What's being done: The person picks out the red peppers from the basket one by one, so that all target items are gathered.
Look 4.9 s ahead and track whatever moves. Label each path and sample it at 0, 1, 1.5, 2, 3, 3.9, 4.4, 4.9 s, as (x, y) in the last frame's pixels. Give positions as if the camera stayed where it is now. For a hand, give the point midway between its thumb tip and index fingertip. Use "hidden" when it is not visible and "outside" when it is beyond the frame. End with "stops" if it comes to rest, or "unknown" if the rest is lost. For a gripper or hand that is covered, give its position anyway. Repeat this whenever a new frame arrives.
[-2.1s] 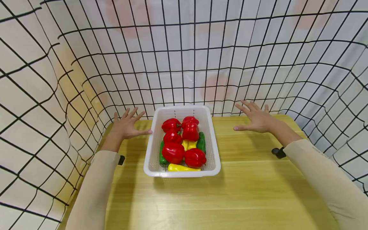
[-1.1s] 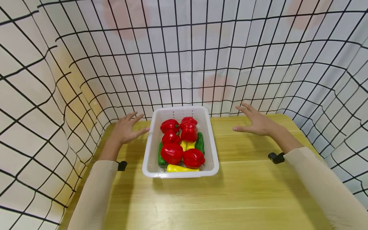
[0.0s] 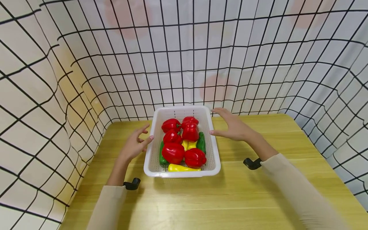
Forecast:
red bell pepper: (190, 132) (190, 132) (190, 131) (193, 134) (193, 134) (204, 124) (219, 118) (224, 122)
right hand: (213, 121) (188, 128) (187, 133) (191, 135) (193, 135) (210, 125) (224, 119) (230, 122)

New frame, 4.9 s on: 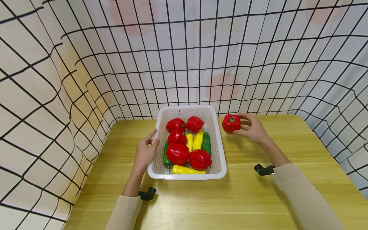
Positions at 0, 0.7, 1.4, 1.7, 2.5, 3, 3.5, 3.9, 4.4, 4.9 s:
right hand: (237, 123) (236, 124) (239, 121) (241, 118) (216, 124) (196, 137) (190, 148) (190, 154) (191, 156) (194, 162)

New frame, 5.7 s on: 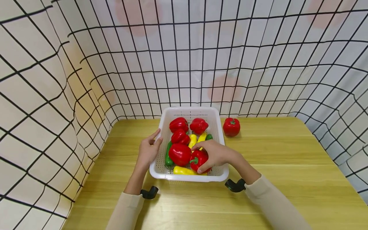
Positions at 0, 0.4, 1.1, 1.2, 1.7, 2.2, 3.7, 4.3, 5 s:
red bell pepper: (200, 162) (197, 156) (202, 148) (203, 146) (218, 135) (235, 129) (250, 128) stops
right hand: (197, 161) (195, 156) (203, 145) (205, 143) (220, 133) (238, 127) (254, 125) (253, 126) (254, 116)

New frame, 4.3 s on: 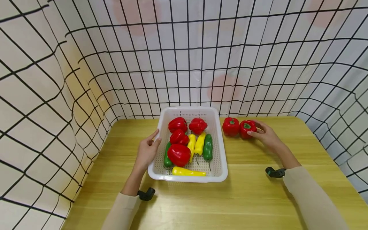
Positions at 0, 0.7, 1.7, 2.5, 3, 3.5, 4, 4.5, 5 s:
right hand: (253, 126) (254, 116) (213, 114) (193, 112) (194, 120) (195, 123) (194, 124) (192, 123) (194, 121)

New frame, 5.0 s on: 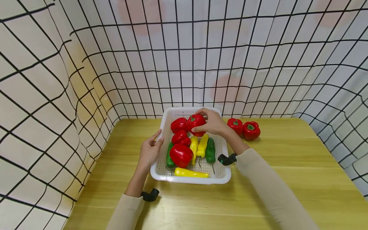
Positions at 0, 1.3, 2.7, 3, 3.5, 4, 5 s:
red bell pepper: (197, 125) (230, 126) (239, 142) stops
right hand: (197, 122) (233, 125) (243, 141) (243, 142) (244, 141) (245, 131) (210, 126)

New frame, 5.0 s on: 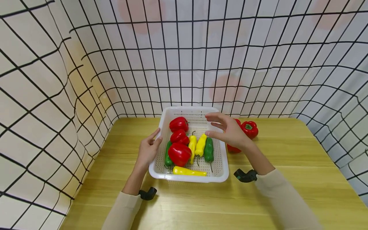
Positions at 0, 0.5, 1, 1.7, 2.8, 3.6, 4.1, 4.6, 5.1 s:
red bell pepper: (180, 154) (180, 154) (180, 154) (180, 154) (179, 151) (183, 140) (197, 135) (215, 130) (234, 128)
right hand: (208, 125) (190, 128) (186, 131) (179, 142) (180, 148) (184, 140) (196, 133) (217, 128) (236, 126)

